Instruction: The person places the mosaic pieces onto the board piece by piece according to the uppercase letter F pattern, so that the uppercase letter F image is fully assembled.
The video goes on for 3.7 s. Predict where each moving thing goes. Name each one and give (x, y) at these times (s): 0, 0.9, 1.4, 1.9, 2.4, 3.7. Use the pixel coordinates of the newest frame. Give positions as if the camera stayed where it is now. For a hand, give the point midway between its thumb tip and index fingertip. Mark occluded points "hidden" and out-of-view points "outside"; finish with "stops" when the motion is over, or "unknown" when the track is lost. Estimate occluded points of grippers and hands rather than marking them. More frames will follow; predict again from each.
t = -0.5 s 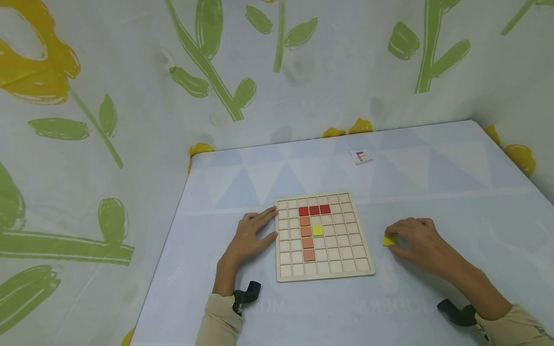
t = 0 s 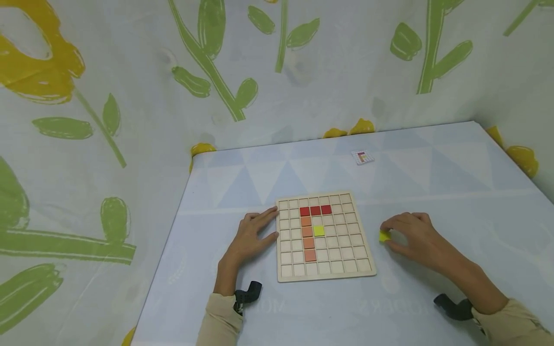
yellow square mosaic tile: (384, 236) (370, 229) (362, 228) (352, 226) (344, 227) (329, 229)
right hand: (384, 238) (371, 232) (362, 230) (352, 230) (343, 230) (329, 232)

